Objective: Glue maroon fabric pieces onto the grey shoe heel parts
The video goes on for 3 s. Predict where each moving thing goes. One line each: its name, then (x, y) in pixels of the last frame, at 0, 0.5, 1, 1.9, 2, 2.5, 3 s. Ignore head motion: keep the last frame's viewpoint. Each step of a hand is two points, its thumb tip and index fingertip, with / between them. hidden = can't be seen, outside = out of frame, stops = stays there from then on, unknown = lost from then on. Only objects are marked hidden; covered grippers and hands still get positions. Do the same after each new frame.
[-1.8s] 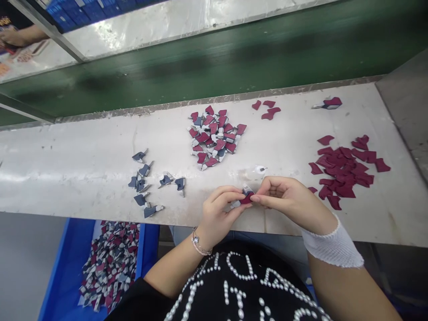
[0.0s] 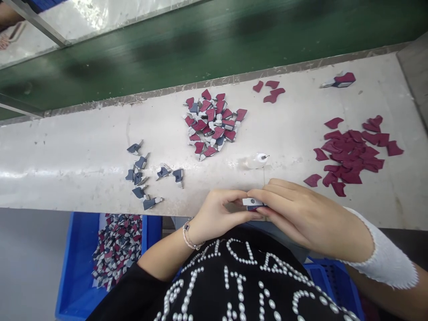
grey heel part with maroon fabric: (252, 204) (248, 211) (260, 221) (262, 216) (262, 216) (262, 217) (260, 210)
left hand: (266, 219)/(262, 208) (258, 220)/(250, 219) (271, 240)/(248, 232) (275, 236)/(249, 230) (276, 236)/(249, 229) (274, 238)/(246, 228) (271, 226)/(251, 223)
right hand: (259, 207)/(250, 206) (254, 212)/(253, 218) (268, 226)/(258, 225) (270, 218)/(265, 220) (270, 218)/(264, 219) (267, 217)/(268, 227) (264, 218)/(257, 214)

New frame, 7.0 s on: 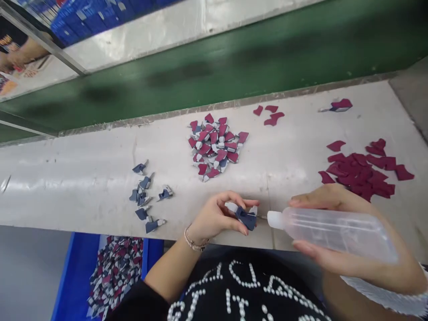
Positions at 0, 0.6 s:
grey shoe heel part: (245, 217) (254, 219)
clear glue bottle: (333, 234) (320, 227)
left hand: (254, 238)/(242, 209) (264, 239)/(252, 212)
right hand: (287, 237)/(299, 216) (274, 229)/(288, 215)

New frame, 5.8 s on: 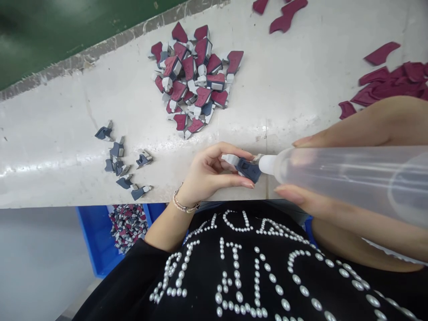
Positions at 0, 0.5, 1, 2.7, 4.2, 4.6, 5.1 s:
grey shoe heel part: (246, 167) (239, 164) (233, 165) (239, 164) (244, 159) stops
maroon fabric piece: hidden hidden hidden (321, 149) (248, 160) stops
clear glue bottle: hidden hidden (388, 132) (269, 114) stops
left hand: (253, 183)/(249, 158) (247, 183)/(239, 154) (242, 188)/(227, 160) (249, 178)/(235, 163) (251, 169)/(243, 158) (254, 171)/(244, 157) (251, 170)/(246, 158)

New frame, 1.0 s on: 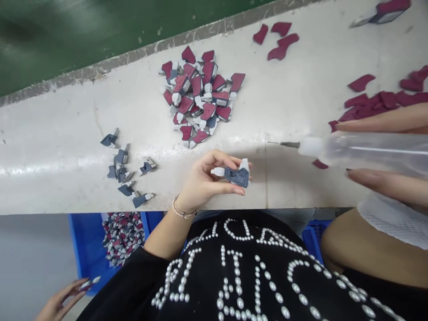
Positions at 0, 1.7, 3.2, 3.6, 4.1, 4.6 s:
grey shoe heel part: (235, 175) (241, 173) (246, 169) stops
maroon fabric piece: hidden (316, 162) (250, 170) stops
clear glue bottle: (371, 152) (270, 130) stops
left hand: (246, 197)/(232, 170) (252, 188)/(238, 173) (254, 179)/(247, 168) (257, 181)/(248, 168) (254, 180)/(250, 169) (255, 184)/(250, 171)
right hand: (335, 164)/(326, 132) (303, 174)/(327, 177) (254, 173)/(260, 173) (256, 170)/(263, 173) (253, 168)/(262, 171) (251, 168)/(249, 167)

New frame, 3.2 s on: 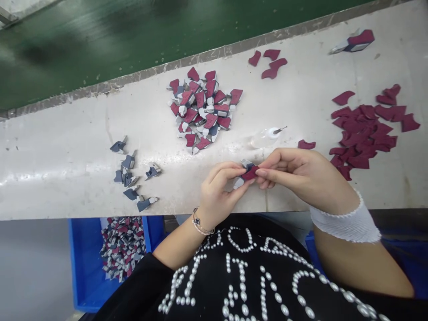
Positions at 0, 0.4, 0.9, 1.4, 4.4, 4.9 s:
grey shoe heel part: (246, 173) (249, 173) (247, 173) (246, 174) (161, 127) (161, 127)
grey shoe heel part: (153, 170) (153, 170) (153, 170) (153, 170) (157, 171) (243, 165)
maroon fabric piece: (249, 174) (251, 175) (249, 174) (249, 176) (161, 124) (161, 124)
clear glue bottle: (265, 137) (265, 137) (265, 137) (265, 137) (271, 138) (340, 158)
left hand: (253, 181)/(246, 171) (256, 183)/(247, 171) (253, 182)/(250, 172) (254, 186)/(249, 173) (156, 176)/(157, 166) (247, 176)/(246, 164)
right hand: (253, 174)/(258, 175) (254, 172)/(261, 176) (252, 170)/(260, 174) (250, 170)/(249, 171) (261, 149)/(257, 140) (311, 166)/(310, 146)

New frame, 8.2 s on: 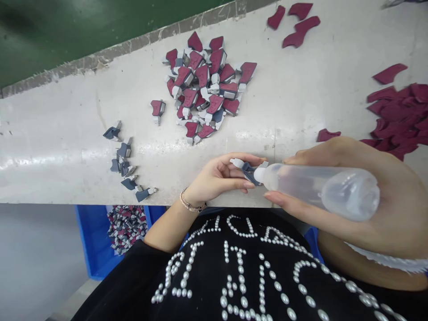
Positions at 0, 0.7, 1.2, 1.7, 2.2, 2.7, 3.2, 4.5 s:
clear glue bottle: (321, 187) (346, 202) (343, 194) (351, 202) (354, 191) (343, 190) (337, 184) (326, 158)
left hand: (257, 188)/(261, 162) (254, 189)/(260, 163) (257, 187)/(262, 165) (256, 188)/(262, 166) (255, 193)/(261, 165) (258, 194)/(265, 164) (260, 191)/(265, 163) (250, 193)/(249, 170)
right hand: (273, 194)/(302, 180) (292, 211)/(313, 193) (283, 205)/(303, 182) (294, 208)/(309, 192) (302, 197)/(322, 181) (283, 191)/(310, 176) (278, 191)/(309, 173) (309, 169)/(314, 126)

